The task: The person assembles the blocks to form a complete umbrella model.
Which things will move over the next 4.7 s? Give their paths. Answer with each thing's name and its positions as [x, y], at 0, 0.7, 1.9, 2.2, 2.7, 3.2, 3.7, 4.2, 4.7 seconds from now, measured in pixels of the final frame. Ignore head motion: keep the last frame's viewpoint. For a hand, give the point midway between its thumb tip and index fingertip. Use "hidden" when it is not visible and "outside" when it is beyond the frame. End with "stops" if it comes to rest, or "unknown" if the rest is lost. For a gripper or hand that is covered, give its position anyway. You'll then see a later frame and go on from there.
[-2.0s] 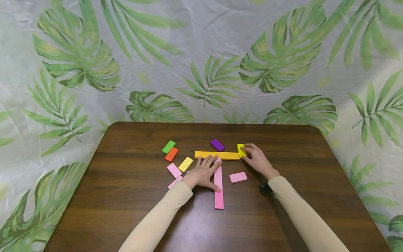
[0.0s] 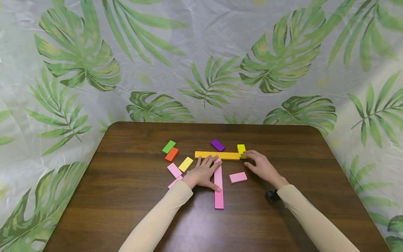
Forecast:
light pink rectangular block: [238, 177] [238, 178] [239, 159] [240, 154] [241, 150] [240, 146] [238, 142] [237, 140] [235, 139]
right hand: [245, 159] [239, 176] [241, 159] [241, 155] [242, 150] [242, 146] [239, 142] [239, 140] [238, 138]

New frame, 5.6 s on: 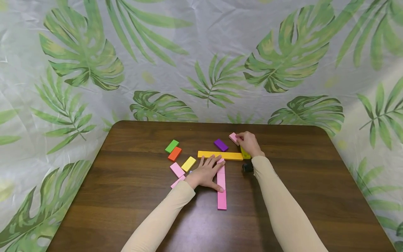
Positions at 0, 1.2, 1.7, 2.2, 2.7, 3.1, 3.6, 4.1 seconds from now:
right hand: [238, 138] [241, 143] [240, 144] [241, 145] [236, 147] [227, 152] [229, 149] [229, 149]

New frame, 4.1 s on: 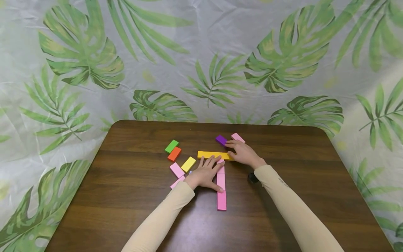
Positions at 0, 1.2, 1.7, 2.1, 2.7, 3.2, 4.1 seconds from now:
purple rectangular block: [222, 141] [223, 132] stops
right hand: [229, 148] [230, 141] [230, 140] [234, 139] [232, 140] [230, 140] [238, 140]

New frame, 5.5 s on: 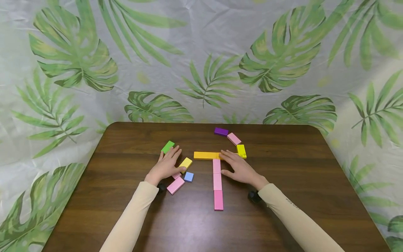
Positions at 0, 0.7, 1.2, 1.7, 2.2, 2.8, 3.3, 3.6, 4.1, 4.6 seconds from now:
green rectangular block: [167, 147] [173, 144] [176, 143] [188, 139] [196, 136] [202, 135] [204, 134] [205, 134] hidden hidden
right hand: [223, 162] [218, 170] unknown

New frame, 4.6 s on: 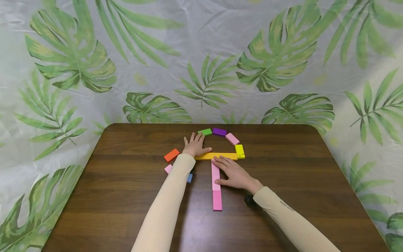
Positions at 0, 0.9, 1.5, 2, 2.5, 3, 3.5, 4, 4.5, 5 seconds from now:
red-orange rectangular block: [172, 155] [172, 155] [172, 155] [172, 155] [172, 155] [172, 155] [172, 155] [172, 155] [173, 155] [179, 150]

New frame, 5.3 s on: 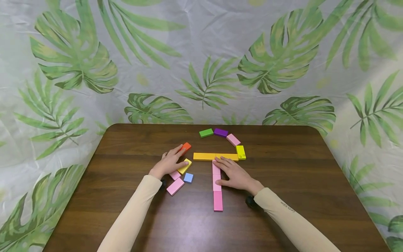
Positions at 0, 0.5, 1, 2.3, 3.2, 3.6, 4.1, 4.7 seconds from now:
red-orange rectangular block: [184, 148] [190, 145] [192, 144] [195, 139] hidden hidden [195, 139] [194, 139]
left hand: [190, 155] [195, 152] [199, 152] [202, 147] unknown

